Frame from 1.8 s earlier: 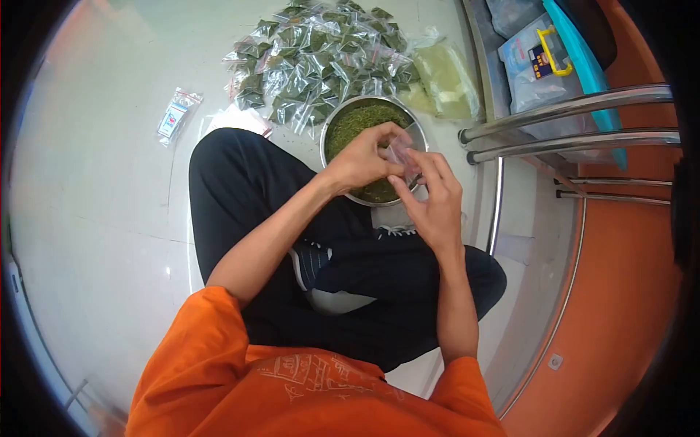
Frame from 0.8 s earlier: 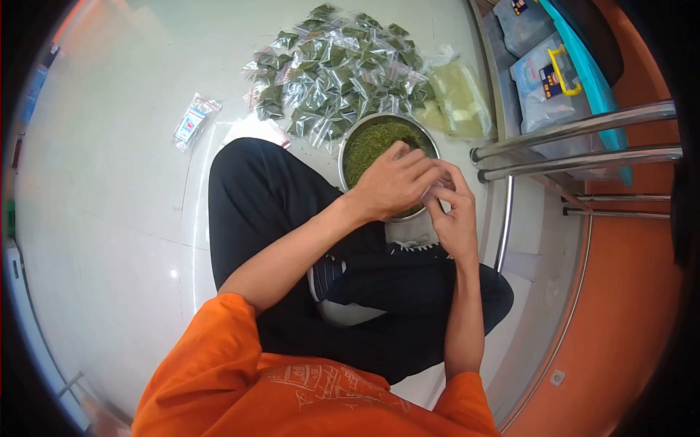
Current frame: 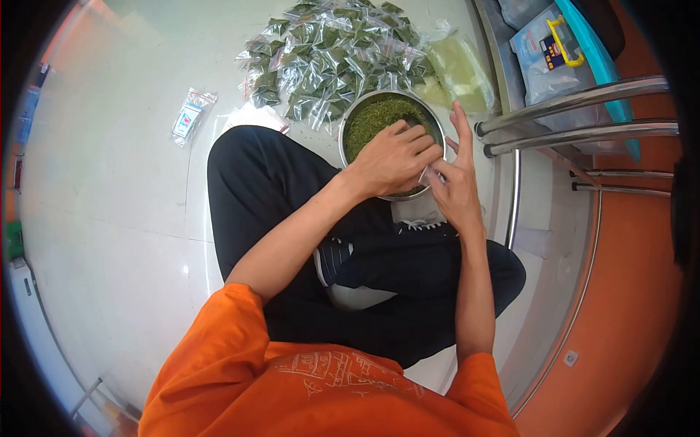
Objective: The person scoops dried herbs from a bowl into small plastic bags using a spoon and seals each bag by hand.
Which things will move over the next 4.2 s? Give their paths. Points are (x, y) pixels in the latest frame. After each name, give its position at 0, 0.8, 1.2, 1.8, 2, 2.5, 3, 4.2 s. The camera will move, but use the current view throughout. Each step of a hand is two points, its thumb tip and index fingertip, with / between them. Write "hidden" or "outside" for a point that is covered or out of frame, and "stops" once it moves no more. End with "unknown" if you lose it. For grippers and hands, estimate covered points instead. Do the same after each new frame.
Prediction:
small clear zip bag: (429, 175) (430, 170) (376, 98) (355, 113) (360, 126) (359, 127) (355, 117) (351, 108)
black long-handled spoon: (413, 125) (413, 125) (413, 125) (429, 153) (434, 147) (442, 163) (446, 156) (445, 154)
left hand: (409, 175)/(434, 156) (418, 166)/(433, 151) (399, 102)/(387, 88) (377, 95)/(361, 101) (381, 111)/(357, 113) (383, 111)/(359, 111) (377, 101)/(360, 106) (373, 92)/(355, 97)
right hand: (427, 169)/(422, 156) (414, 171)/(413, 146) (457, 148)/(459, 139) (444, 176)/(446, 167) (459, 169)/(456, 161) (467, 175)/(459, 165) (466, 168)/(456, 163) (457, 162)/(453, 162)

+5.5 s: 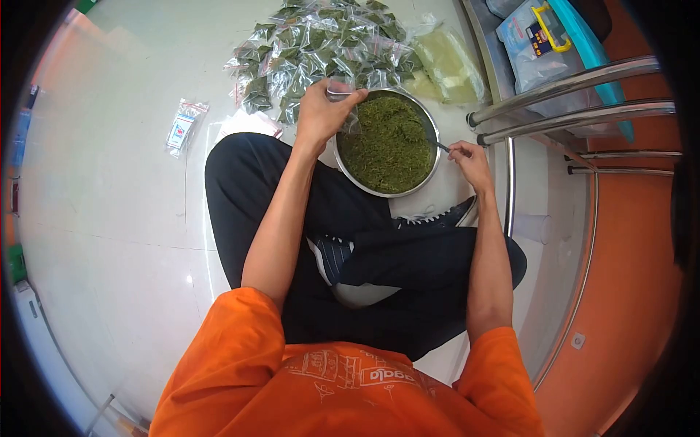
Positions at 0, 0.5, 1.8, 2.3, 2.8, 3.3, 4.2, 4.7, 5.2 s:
small clear zip bag: (345, 105) (386, 116) (393, 119) (379, 106) (406, 128) (409, 136) (404, 135) (416, 133) (419, 134)
black long-handled spoon: (440, 145) (451, 131) (426, 125) (446, 126) hidden hidden hidden (422, 158) (422, 158)
left hand: (365, 94)/(345, 95) (387, 127)/(380, 108) (414, 133)/(401, 113) (409, 116)/(392, 99) (413, 115)/(409, 101) (413, 120)/(413, 117) (412, 124)/(410, 121) stops
right hand: (453, 153)/(449, 150) (472, 145)/(466, 140) (457, 145)/(450, 125) (473, 137)/(471, 129) (421, 132)/(421, 117) (431, 127)/(428, 123) (421, 135)/(422, 130) (432, 131)/(433, 126) (442, 133)/(443, 126)

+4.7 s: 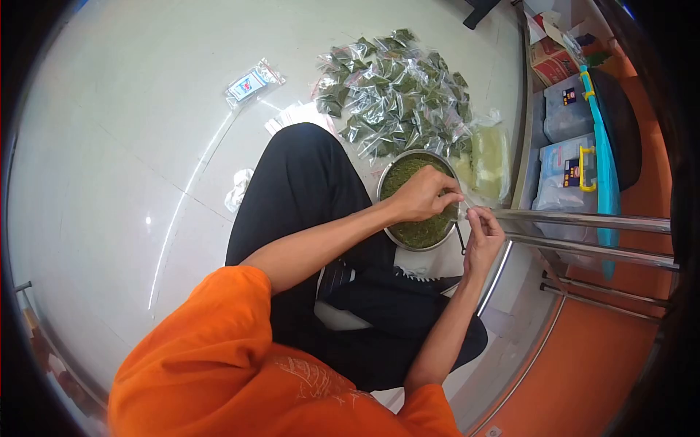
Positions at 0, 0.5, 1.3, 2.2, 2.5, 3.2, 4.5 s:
small clear zip bag: hidden hidden hidden (298, 125) (300, 126) (427, 141) (451, 180)
left hand: (460, 199)/(459, 194) (460, 200)/(458, 195) (462, 196)/(458, 194) (398, 64)/(377, 51) (389, 58)/(375, 52) (432, 125)/(432, 126) (451, 192)/(438, 194)
right hand: (469, 212)/(472, 209) (474, 218)/(477, 212) (477, 211)/(478, 205) (296, 118)/(306, 116) (298, 118)/(304, 116) (433, 137)/(434, 132) (456, 208)/(457, 204)

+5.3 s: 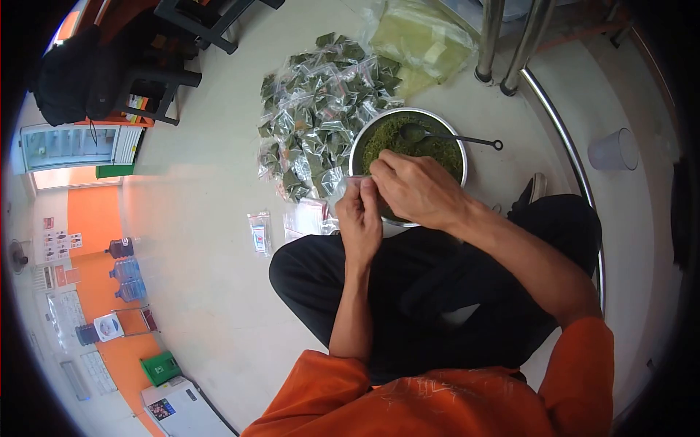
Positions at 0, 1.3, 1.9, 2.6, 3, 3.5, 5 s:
small clear zip bag: (360, 184) (373, 181) (373, 184) (373, 193) (375, 194) (377, 190) (356, 166)
left hand: (366, 178)/(377, 186) (368, 180)/(383, 210) (373, 186)/(380, 216) (382, 204)/(374, 231) (393, 194)/(372, 161) (386, 188)/(379, 173) (368, 178)/(348, 161)
right hand: (381, 182)/(383, 171) (387, 198)/(381, 188) (397, 181)/(391, 179) (397, 195)/(397, 196) (388, 203)/(380, 191) (383, 198)/(382, 188) (378, 180)/(369, 169)

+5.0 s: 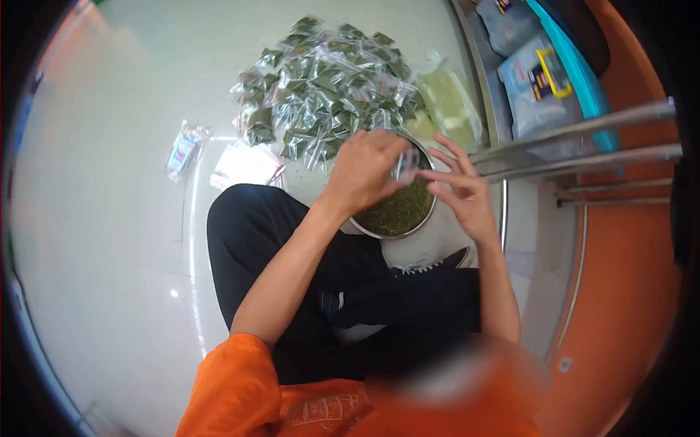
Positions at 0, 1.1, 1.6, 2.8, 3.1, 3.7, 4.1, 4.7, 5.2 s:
black long-handled spoon: hidden (413, 162) (417, 172) (433, 179) (434, 179) (431, 179) (449, 167) (457, 186) (448, 188)
small clear zip bag: (406, 165) (355, 105) (359, 105) (360, 113) (367, 114) (370, 118) (386, 137) (409, 169) (421, 173)
left hand: (403, 180)/(408, 157) (382, 108)/(359, 105) (384, 109)/(361, 107) (386, 118)/(363, 114) (390, 122)/(366, 117) (390, 127)/(368, 121) (402, 152)/(379, 135) (411, 184)/(410, 149) (421, 192)/(416, 159)
right hand: (428, 190)/(425, 177) (443, 175)/(431, 165) (435, 178)/(429, 176) (444, 182)/(452, 170) (443, 181)/(453, 169) (443, 182)/(451, 170) (467, 174)/(476, 160) (472, 185)/(485, 168) (458, 187)/(459, 177)

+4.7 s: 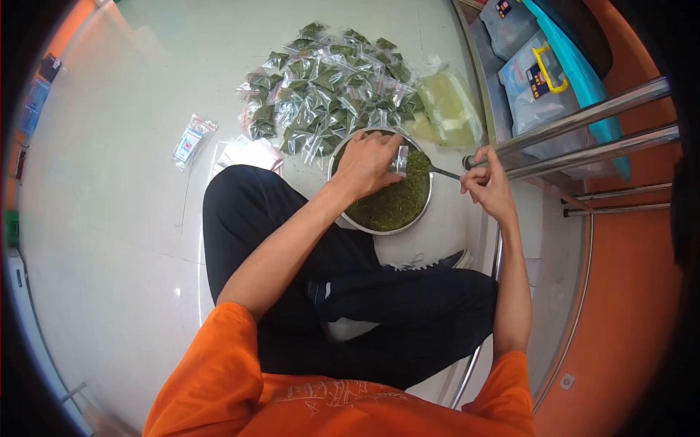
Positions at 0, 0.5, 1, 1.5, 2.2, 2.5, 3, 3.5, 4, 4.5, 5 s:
black long-handled spoon: (441, 172) (424, 168) (396, 158) (419, 155) (372, 177) (363, 193) (363, 193) hidden hidden hidden hidden
small clear zip bag: (398, 161) (411, 165) (400, 148) (387, 135) (361, 127) (398, 156) (404, 177) (403, 181) (413, 184) (411, 189) (412, 179)
left hand: (400, 175)/(398, 141) (410, 185)/(405, 151) (419, 168)/(398, 146) (411, 153)/(386, 135) (382, 120)/(373, 122) (408, 155)/(405, 149) (413, 170)/(411, 170) (411, 174)/(409, 173) (413, 173)/(415, 171) (412, 173)/(415, 170) (410, 167)/(402, 162)
right hand: (463, 178)/(477, 161) (446, 178)/(447, 168) (450, 171)/(443, 161) (465, 165)/(463, 158) (425, 186)/(424, 173) (418, 176)/(423, 157) (427, 174)/(426, 169) (423, 176)/(423, 171) (431, 176)/(432, 172) stops

